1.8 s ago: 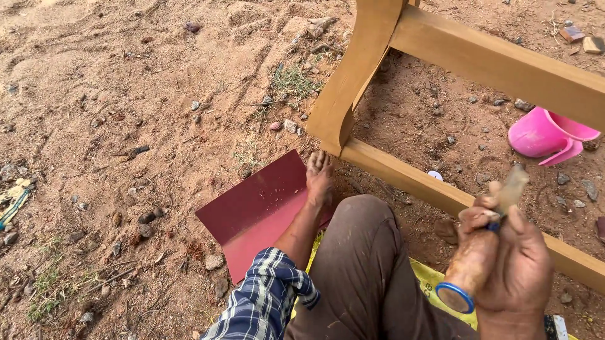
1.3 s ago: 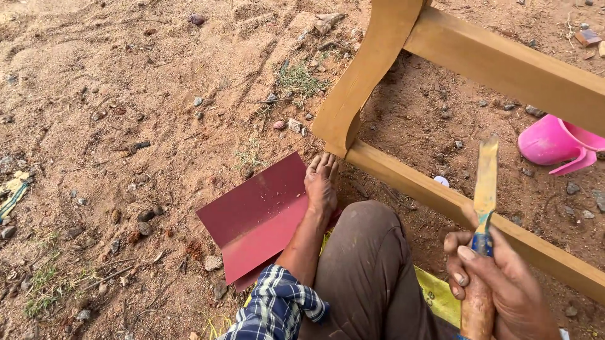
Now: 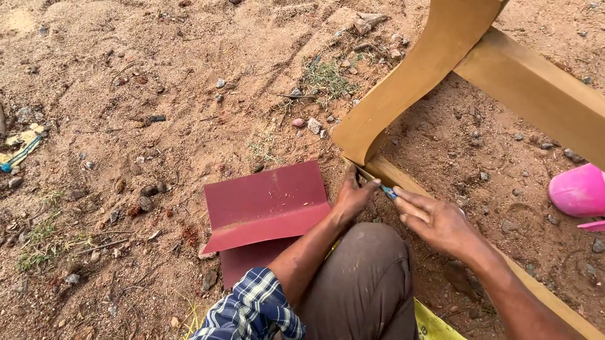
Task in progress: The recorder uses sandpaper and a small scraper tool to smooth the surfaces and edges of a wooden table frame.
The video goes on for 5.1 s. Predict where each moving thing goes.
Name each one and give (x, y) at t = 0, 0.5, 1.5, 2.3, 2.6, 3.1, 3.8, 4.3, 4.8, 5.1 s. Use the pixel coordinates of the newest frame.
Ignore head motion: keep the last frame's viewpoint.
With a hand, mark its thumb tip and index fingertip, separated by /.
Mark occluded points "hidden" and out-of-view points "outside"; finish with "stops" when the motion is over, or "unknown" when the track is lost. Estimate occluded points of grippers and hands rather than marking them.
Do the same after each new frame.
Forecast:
wooden-handled chisel scraper with blue rings: (390, 194) (391, 197) (424, 218) (412, 154) (404, 155) (391, 154) (401, 139) (395, 145) (420, 172) (471, 219)
left hand: (377, 182)/(350, 166) (374, 180)/(350, 165) (391, 194)/(378, 180) (429, 180)/(388, 157) (409, 170)/(379, 163) (404, 164)/(375, 158) (411, 170)/(380, 155) (410, 168)/(374, 152) (431, 185)/(398, 164) (467, 241)/(443, 207)
right hand: (402, 222)/(400, 196) (404, 222)/(401, 194) (434, 245)/(435, 220) (433, 145)/(443, 133) (419, 141)/(430, 130) (404, 141)/(413, 131) (417, 125)/(428, 112) (404, 136)/(412, 122) (452, 178)/(464, 167) (531, 240)/(529, 240)

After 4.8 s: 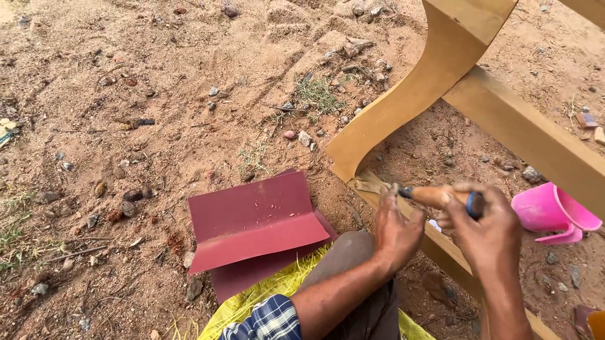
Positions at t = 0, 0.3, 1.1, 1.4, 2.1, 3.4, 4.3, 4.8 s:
wooden-handled chisel scraper with blue rings: (412, 193) (458, 238) (453, 219) (453, 219) (457, 218) (501, 286) (386, 186) (392, 183)
left hand: (422, 206)/(389, 184) (456, 260)/(432, 226) (453, 245)/(425, 204) (449, 244)/(426, 205) (452, 235)/(424, 211) (367, 191)/(393, 176) (387, 210)/(382, 191) (397, 205)/(376, 178)
right hand: (444, 201)/(454, 190) (513, 259)/(511, 259) (508, 238)/(504, 241) (511, 236)/(507, 238) (510, 233)/(505, 234) (502, 292)/(472, 280) (389, 190)/(379, 187) (380, 192)/(407, 175)

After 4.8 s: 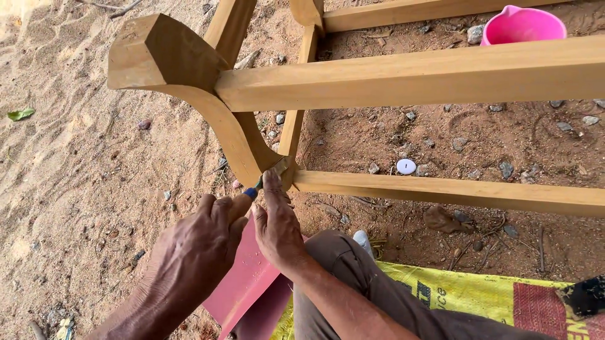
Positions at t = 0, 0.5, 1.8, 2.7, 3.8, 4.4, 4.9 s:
wooden-handled chisel scraper with blue rings: (248, 196) (248, 193) (306, 133) (291, 130) (291, 142) (293, 152) (296, 158)
left hand: (244, 221)/(224, 209) (242, 219)/(227, 213) (312, 153)/(287, 113) (304, 154)/(288, 123) (301, 160)/(288, 128) (298, 168)/(290, 137) (296, 168)/(287, 142)
right hand: (256, 206)/(269, 172) (253, 204)/(267, 170) (303, 147)/(297, 143) (297, 149)/(296, 146) (301, 150)/(297, 149) (294, 156)/(288, 146) (295, 154)/(286, 144)

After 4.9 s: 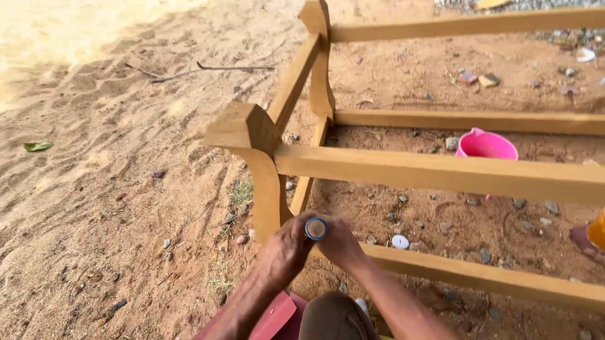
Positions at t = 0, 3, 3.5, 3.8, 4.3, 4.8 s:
wooden-handled chisel scraper with blue rings: (315, 230) hidden hidden hidden (335, 292) (351, 261)
left hand: (316, 239)/(313, 216) (268, 240)/(231, 233) (234, 225)/(233, 218) (230, 221)/(235, 222) (250, 229)/(222, 218) (274, 259)/(257, 237)

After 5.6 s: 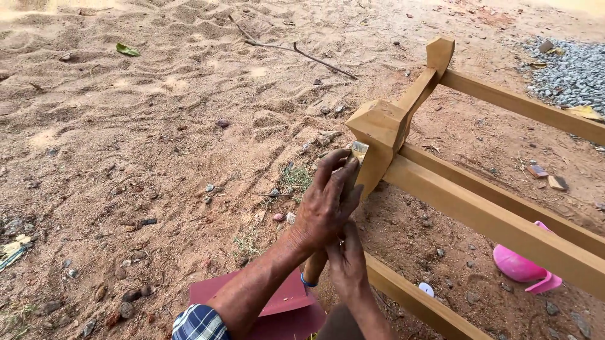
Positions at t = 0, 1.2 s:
wooden-handled chisel scraper with blue rings: (333, 217) (324, 235)
left hand: (362, 190)/(355, 159) (356, 209)/(364, 179)
right hand: (329, 235)/(328, 228) (319, 244)/(320, 229)

